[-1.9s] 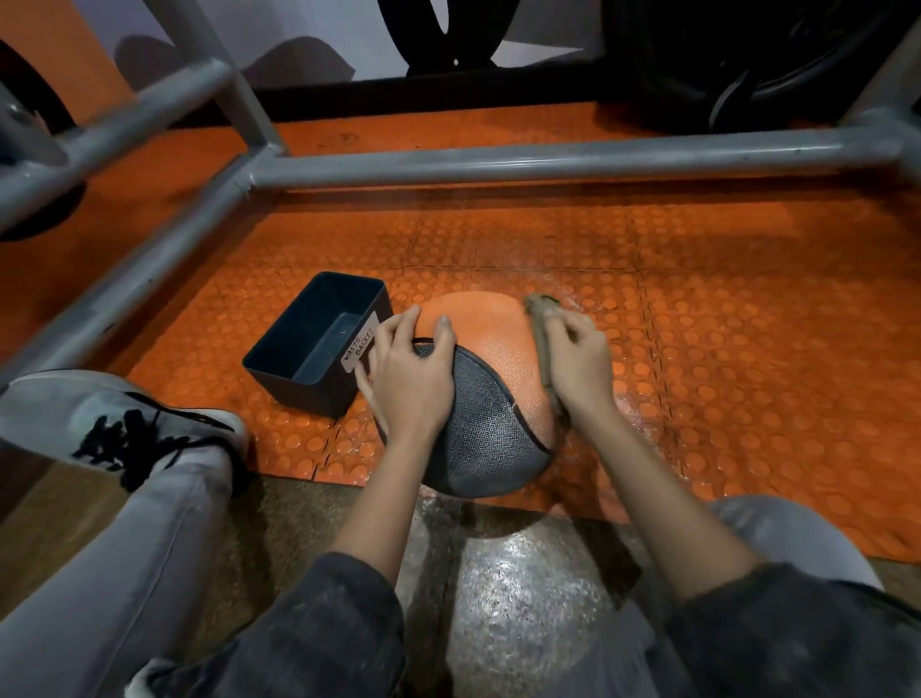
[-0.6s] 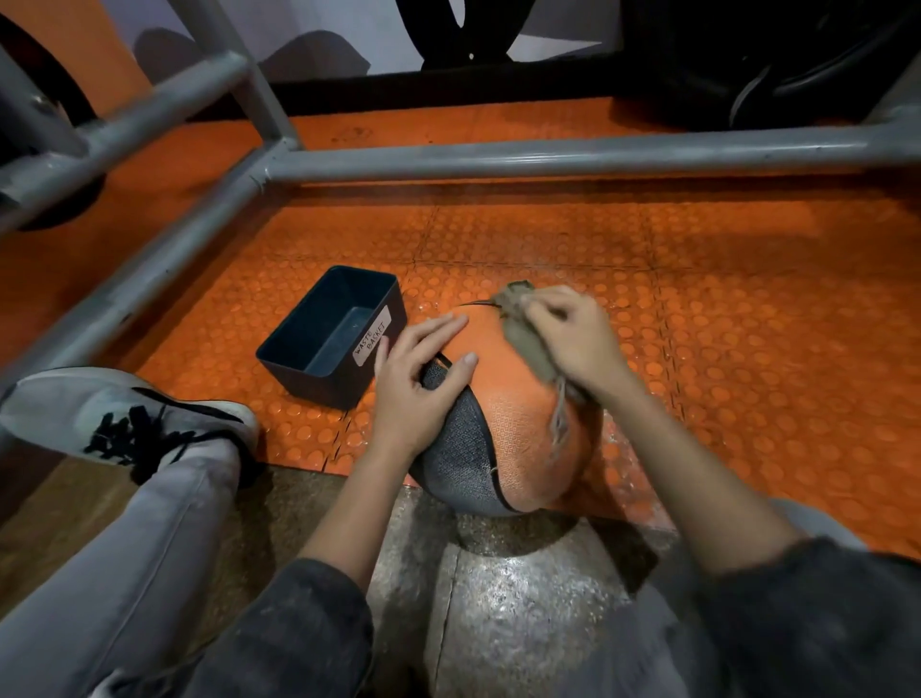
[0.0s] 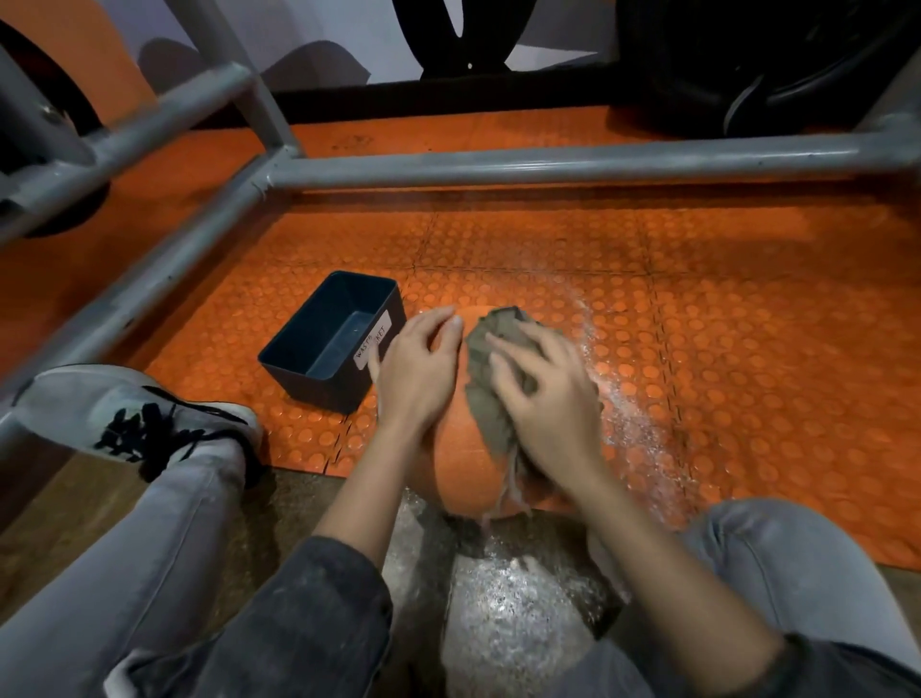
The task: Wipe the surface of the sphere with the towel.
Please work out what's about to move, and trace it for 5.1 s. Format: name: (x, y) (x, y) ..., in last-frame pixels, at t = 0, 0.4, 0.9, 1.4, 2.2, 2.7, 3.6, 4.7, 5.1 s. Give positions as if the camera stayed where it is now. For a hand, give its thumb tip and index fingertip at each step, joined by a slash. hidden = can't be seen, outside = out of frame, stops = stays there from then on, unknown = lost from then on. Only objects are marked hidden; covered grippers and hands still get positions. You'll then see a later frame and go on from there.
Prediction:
olive green towel: (498, 386) (506, 381) (526, 352) (557, 362) (510, 371) (498, 359) (588, 402) (518, 388) (561, 349)
left hand: (450, 313)/(455, 302) (448, 316)/(448, 304) (452, 323)/(457, 310) (457, 328)/(461, 313) (453, 327)/(453, 315) (450, 330)/(452, 315) (471, 327)/(464, 315) (460, 305)/(474, 296) (487, 342)/(482, 309)
right hand: (493, 354)/(484, 336) (502, 351)/(494, 343) (512, 312)/(497, 326) (544, 313)/(529, 338) (507, 335)/(494, 320) (493, 336)/(484, 320) (558, 343)/(550, 378) (499, 385)/(497, 356) (543, 296)/(528, 306)

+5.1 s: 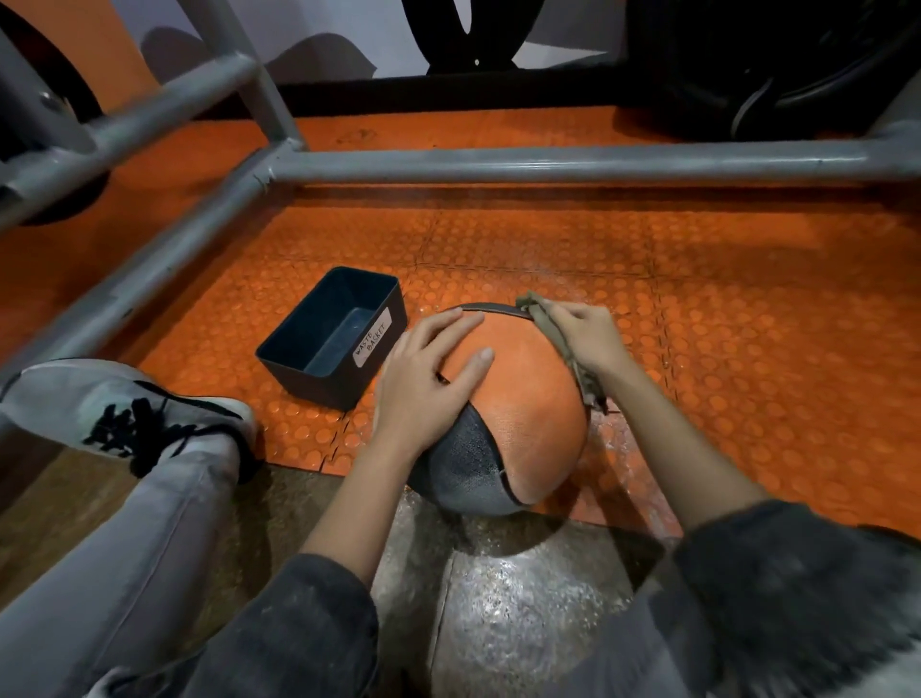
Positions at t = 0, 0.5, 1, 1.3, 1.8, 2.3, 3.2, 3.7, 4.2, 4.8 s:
orange and black medicine ball: (485, 409) (481, 394) (483, 386) (491, 384) (488, 387) (477, 389) (475, 388) (485, 385) stops
olive green towel: (564, 351) (520, 363) (525, 362) (576, 393) (579, 377) (570, 389) (526, 367) (536, 367) (530, 363) (515, 371)
left hand: (490, 343)/(485, 309) (482, 308)/(470, 287) (481, 313)/(485, 295) (490, 318)/(486, 296) (498, 326)/(493, 304) (468, 331)/(467, 305) (471, 325)/(468, 303) (491, 321)/(489, 300) (483, 328)/(480, 305) (514, 420)/(495, 300)
right hand: (547, 298)/(532, 307) (519, 329)/(513, 315) (519, 351)/(518, 325) (594, 363)/(587, 351) (587, 333)/(577, 327) (581, 354)/(567, 353) (522, 341)/(526, 316) (537, 334)/(537, 316) (530, 329)/(528, 314) (507, 359)/(502, 344)

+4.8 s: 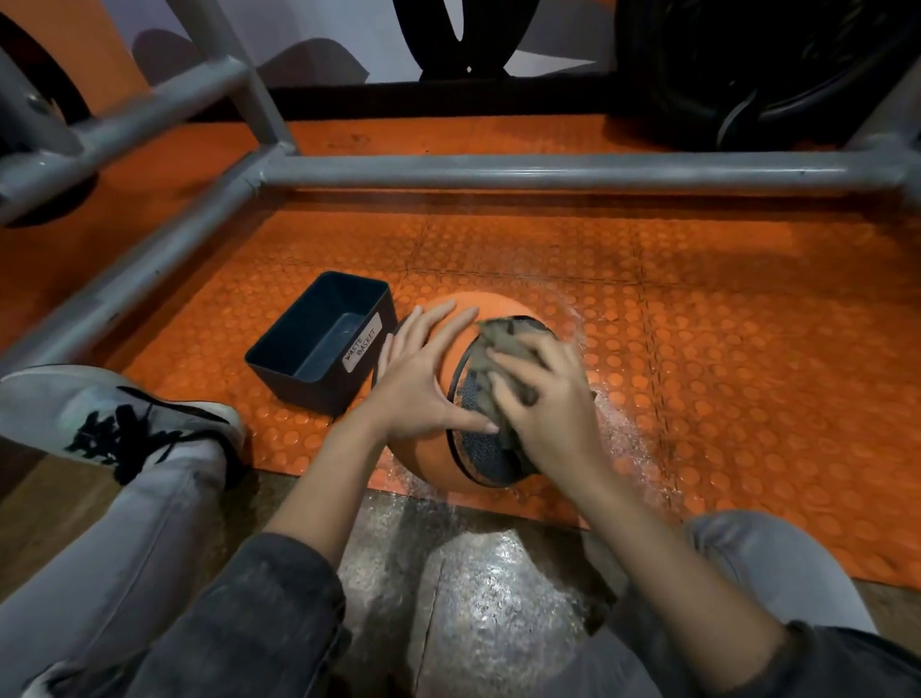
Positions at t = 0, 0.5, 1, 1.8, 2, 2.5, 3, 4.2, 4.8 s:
orange and black medicine ball: (472, 391) (474, 393) (474, 394) (473, 388) (476, 389) (475, 391) (472, 386) (447, 384) (469, 402)
olive green towel: (502, 377) (514, 384) (528, 383) (533, 371) (525, 422) (519, 417) (505, 395) (520, 441) (531, 385)
left hand: (500, 426)/(482, 307) (520, 429)/(491, 308) (517, 434)/(490, 317) (517, 432)/(488, 301) (513, 425)/(490, 299) (518, 427)/(487, 303) (515, 425)/(486, 303) (438, 302)/(438, 283) (443, 318)/(445, 297)
right hand: (494, 366)/(490, 350) (503, 359)/(499, 340) (515, 340)/(513, 322) (526, 311)/(514, 308) (526, 390)/(513, 384) (521, 382)/(505, 381) (497, 354)/(481, 356) (535, 389)/(533, 377) (521, 346)/(513, 337)

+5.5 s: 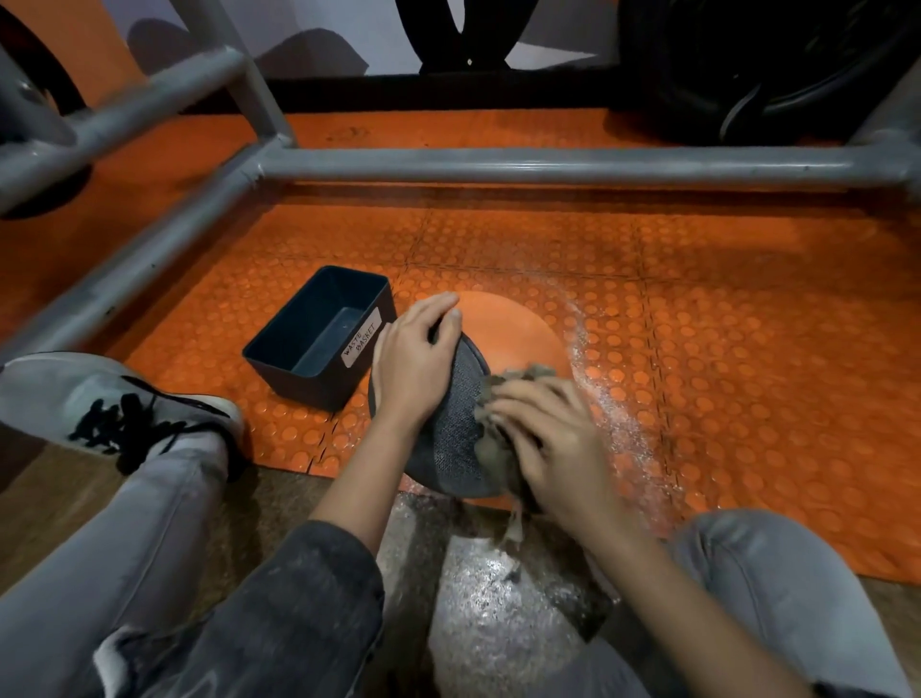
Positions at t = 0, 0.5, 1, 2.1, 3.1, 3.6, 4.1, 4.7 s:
olive green towel: (507, 436) (503, 442) (523, 408) (512, 373) (546, 388) (574, 413) (571, 418) (562, 413)
left hand: (454, 305)/(458, 290) (452, 310)/(460, 294) (454, 318)/(464, 300) (419, 308)/(404, 293) (477, 326)/(463, 299) (491, 322)/(477, 292) (488, 323)/(469, 295) (485, 324)/(463, 293)
right hand: (494, 414)/(484, 405) (486, 424)/(471, 421) (513, 357)/(499, 347) (524, 338)/(514, 319) (558, 330)/(542, 319) (583, 361)/(561, 380) (577, 368)/(556, 377) (584, 369)/(572, 362)

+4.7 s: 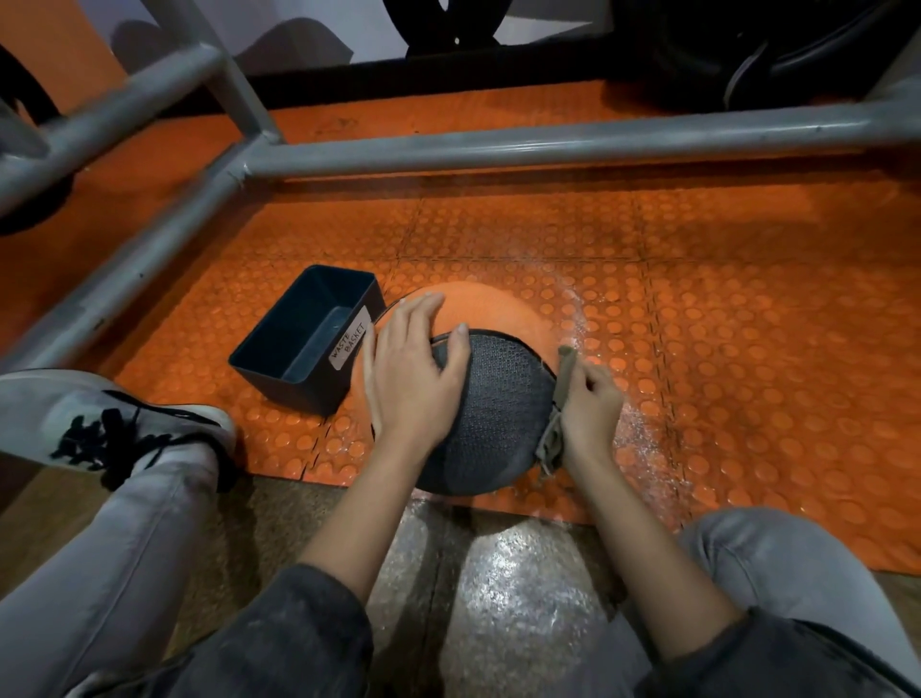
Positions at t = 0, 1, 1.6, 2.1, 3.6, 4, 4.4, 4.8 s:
orange and black medicine ball: (459, 389) (472, 396) (447, 420) (452, 428) (460, 429) stops
olive green towel: (557, 409) (550, 347) (474, 374) (547, 409) (566, 404) (507, 387) (530, 409) (558, 386)
left hand: (461, 323)/(441, 289) (472, 348)/(470, 308) (447, 324)/(429, 297) (461, 353)/(456, 310) (467, 360)/(463, 309) (433, 351)/(459, 311) (408, 336)/(450, 313) (412, 344)/(449, 314)
right hand: (577, 361)/(567, 354) (520, 277)/(517, 296) (458, 314)/(453, 312) (533, 333)/(523, 328) (544, 330)/(530, 346) (484, 315)/(476, 321) (508, 321)/(496, 327) (525, 311)/(509, 326)

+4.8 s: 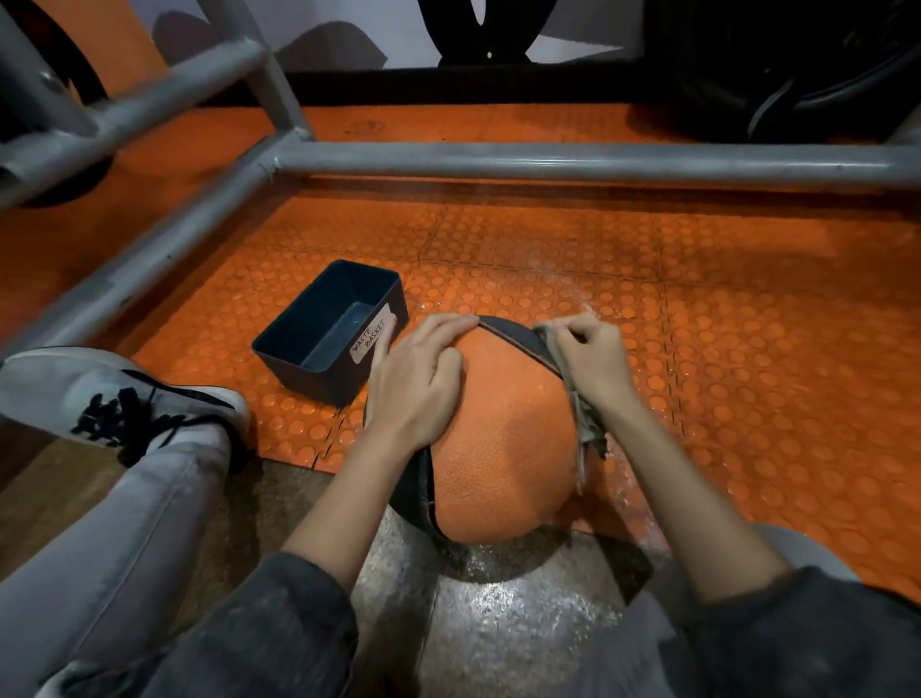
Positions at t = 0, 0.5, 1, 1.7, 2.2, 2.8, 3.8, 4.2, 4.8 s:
orange and black medicine ball: (482, 427) (482, 429) (476, 421) (476, 420) (473, 415) (478, 417) (459, 420) (451, 428) (454, 434)
olive green towel: (577, 394) (579, 391) (530, 443) (535, 391) (519, 441) (562, 381) (544, 401) (520, 421) (558, 431)
left hand: (447, 340)/(481, 316) (462, 347)/(497, 318) (441, 319)/(452, 309) (463, 321)/(471, 307) (463, 305)/(467, 297) (469, 312)/(469, 301) (422, 338)/(426, 320) (411, 347)/(417, 329) (356, 364)/(376, 365)
right hand: (550, 319)/(534, 333) (554, 324)/(544, 341) (528, 409)/(525, 384) (503, 326)/(499, 325) (491, 409)/(493, 400) (528, 315)/(528, 315) (532, 333)/(523, 328) (511, 365)/(505, 353) (549, 357)/(530, 375)

